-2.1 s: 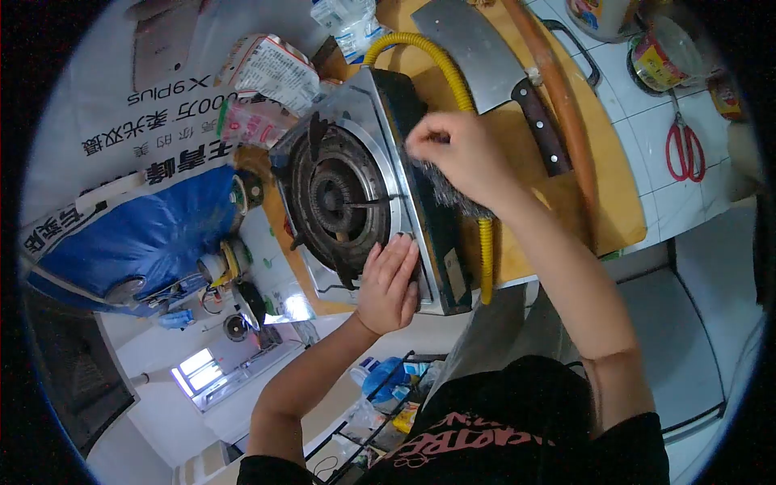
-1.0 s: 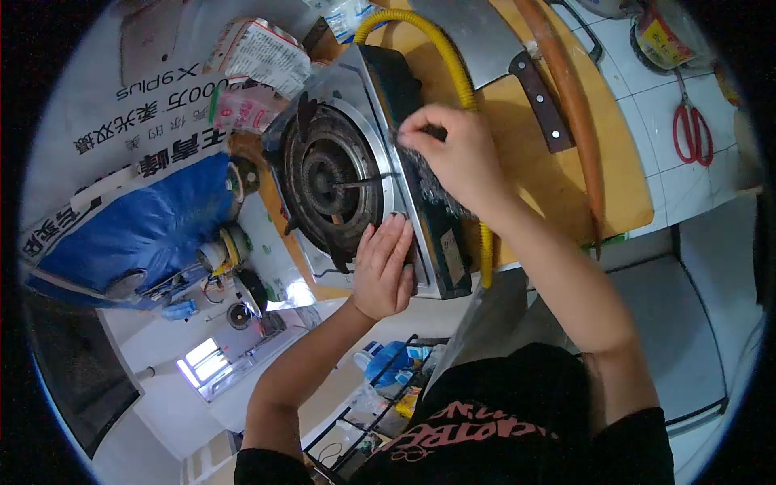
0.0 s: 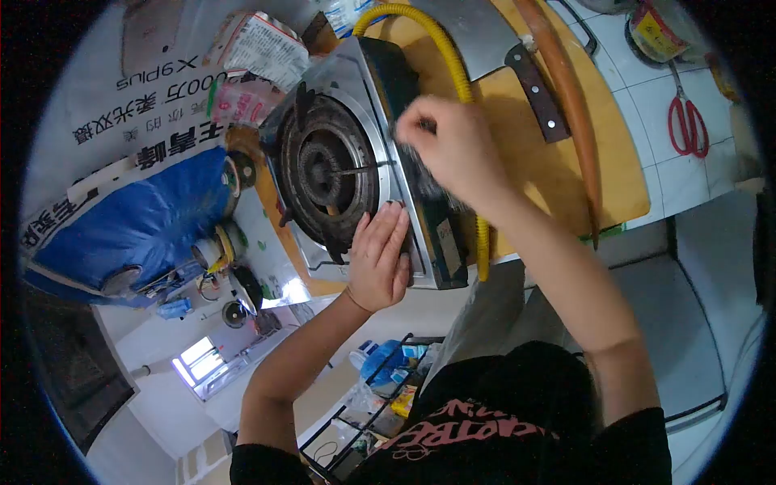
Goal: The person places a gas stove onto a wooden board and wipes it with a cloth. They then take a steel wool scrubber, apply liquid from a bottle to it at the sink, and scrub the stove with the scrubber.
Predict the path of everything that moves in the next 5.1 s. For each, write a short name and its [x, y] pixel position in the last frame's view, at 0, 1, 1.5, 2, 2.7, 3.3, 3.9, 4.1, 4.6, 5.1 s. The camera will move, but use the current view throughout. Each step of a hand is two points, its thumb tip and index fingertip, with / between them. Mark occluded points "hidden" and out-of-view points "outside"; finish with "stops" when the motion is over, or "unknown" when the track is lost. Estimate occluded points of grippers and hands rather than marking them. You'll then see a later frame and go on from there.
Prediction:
steel single-burner gas stove with yellow hose: [352, 164] [352, 164] [352, 164] [352, 164] [352, 164] [352, 164] [352, 164] [352, 164] [352, 164] [355, 181]
steel wool scrubber: [428, 178] [456, 265] [459, 279] [463, 253] [487, 301] [465, 294] [473, 296] [488, 300] [482, 140] [415, 61]
right hand: [407, 143]/[409, 144] [431, 231]/[438, 230] [434, 244]/[439, 243] [447, 233]/[451, 230] [467, 281]/[472, 278] [449, 274]/[453, 270] [466, 282]/[469, 280] [478, 286]/[480, 284] [436, 95]/[436, 80] [359, 44]/[366, 34]

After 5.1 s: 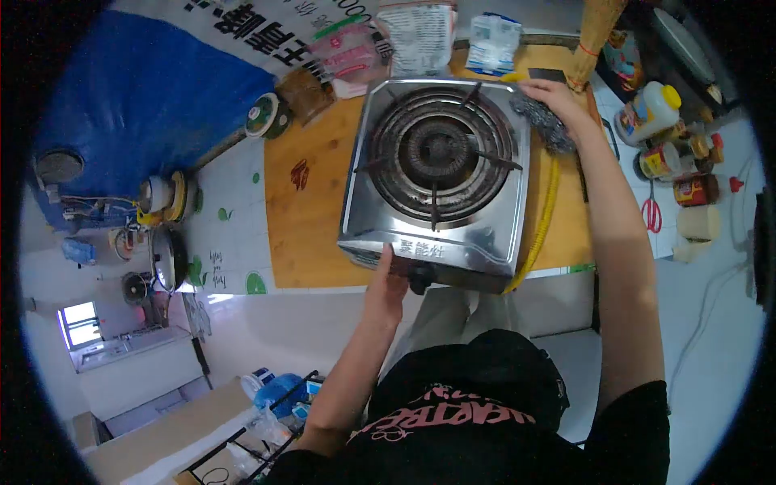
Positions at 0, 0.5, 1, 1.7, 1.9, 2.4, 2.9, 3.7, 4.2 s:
steel single-burner gas stove with yellow hose: [436, 176] [399, 178] [411, 179] [416, 172] stops
steel wool scrubber: [542, 121] [511, 220] [500, 287] [529, 277] [515, 268] [516, 257] [507, 218] [503, 193] [505, 185]
left hand: [382, 249]/[398, 249] [306, 209]/[325, 213] [312, 163]/[321, 173] [468, 251]/[485, 226] [472, 248]/[498, 214] [471, 250]/[493, 207] [473, 253]/[492, 207] stops
right hand: [522, 90]/[518, 85] [507, 191]/[509, 174] [504, 256]/[510, 238] [531, 256]/[535, 243] [519, 245]/[523, 236] [515, 227]/[515, 223] [511, 186]/[508, 186] [503, 156]/[500, 160] [504, 148]/[499, 152]

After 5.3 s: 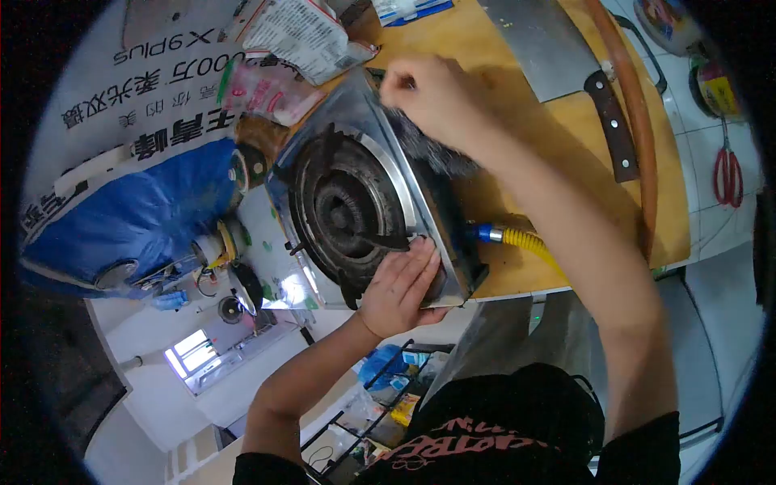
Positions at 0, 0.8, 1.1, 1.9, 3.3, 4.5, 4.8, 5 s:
steel wool scrubber: [428, 145] [440, 160] [438, 150] [430, 109] [488, 337] [486, 333] [481, 326] [493, 310]
left hand: [442, 303]/[437, 253] [441, 296]/[433, 246] [441, 299]/[433, 249] [442, 297]/[433, 245] [441, 292]/[431, 245] [441, 287]/[435, 249] stops
right hand: [389, 103]/[395, 101] [400, 124]/[404, 120] [390, 105]/[396, 104] [386, 78]/[387, 76] [472, 300]/[475, 299] [477, 296]/[480, 291] [467, 303]/[470, 298] [486, 285]/[488, 282]

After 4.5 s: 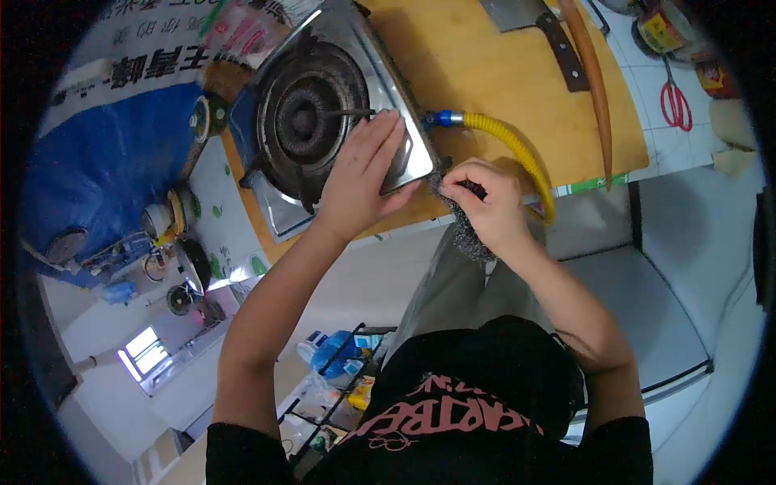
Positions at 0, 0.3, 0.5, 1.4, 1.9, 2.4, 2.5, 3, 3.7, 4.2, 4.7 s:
steel single-burner gas stove with yellow hose: [325, 119] [325, 119] [325, 119] [325, 119] [325, 119] [325, 119] [325, 119] [344, 133] [337, 124] [315, 160] [328, 156]
steel wool scrubber: [462, 221] [457, 208] [468, 190] [460, 202] [471, 207] [411, 9] [391, 4] [437, 35] [494, 174] [452, 284] [491, 244]
left hand: [408, 183]/[406, 122] [406, 183]/[404, 123] [404, 183]/[402, 120] [398, 184]/[400, 123] [404, 187]/[405, 124] [408, 261]/[394, 229] [385, 259]/[382, 230] [366, 226]/[354, 211] [283, 179]/[297, 170] [254, 196]/[252, 185] [389, 256]/[389, 239]
right hand: [449, 178]/[451, 173] [440, 181]/[443, 177] [458, 162]/[460, 159] [451, 176]/[454, 171] [460, 167]/[459, 156] outside [342, 2]/outside [397, 21]/[379, 2] [449, 133]/[447, 97] [421, 246]/[421, 212] [508, 224]/[500, 203]

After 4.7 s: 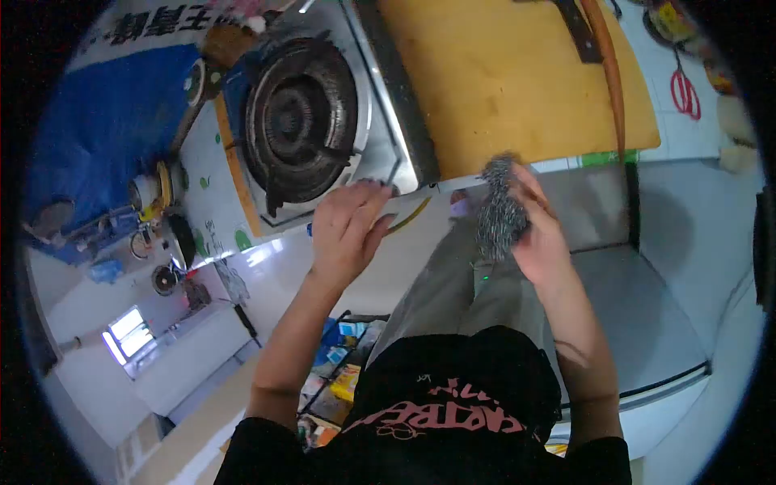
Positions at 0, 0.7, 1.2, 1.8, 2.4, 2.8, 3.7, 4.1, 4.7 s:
steel wool scrubber: [500, 211] [445, 205] [443, 203] [460, 220] [445, 192] [444, 190] [447, 217] [446, 212] [426, 152]
left hand: [384, 219]/[387, 195] [388, 202]/[390, 150] stops
right hand: [519, 189]/[511, 168] [432, 176]/[434, 168] [432, 178]/[436, 174] [443, 188]/[445, 171] [444, 160]/[448, 151] [441, 159]/[442, 150] [439, 187]/[441, 185] [438, 178]/[439, 174] [417, 122]/[417, 116]

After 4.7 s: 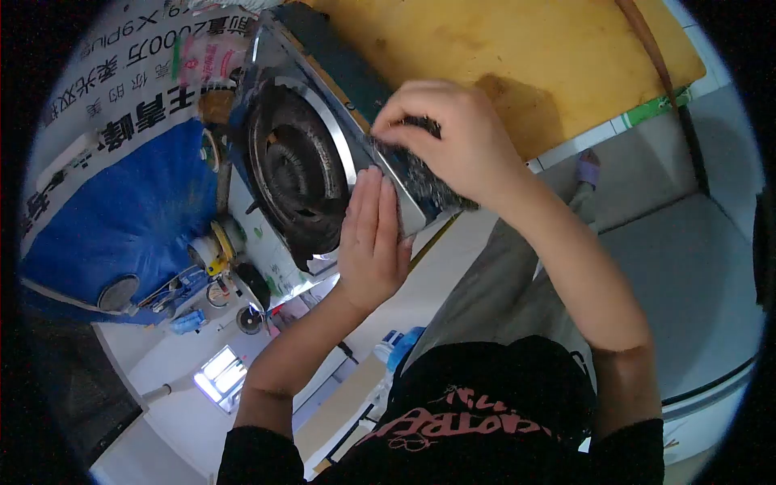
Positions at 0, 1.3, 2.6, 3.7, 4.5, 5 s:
steel wool scrubber: [422, 172] [444, 197] [469, 210] [466, 231] [436, 239] [463, 237]
right hand: [397, 139]/[395, 132] [403, 148]/[411, 144] [437, 171]/[437, 165] [431, 179]/[435, 180] [421, 209]/[425, 205] [443, 197]/[445, 184]

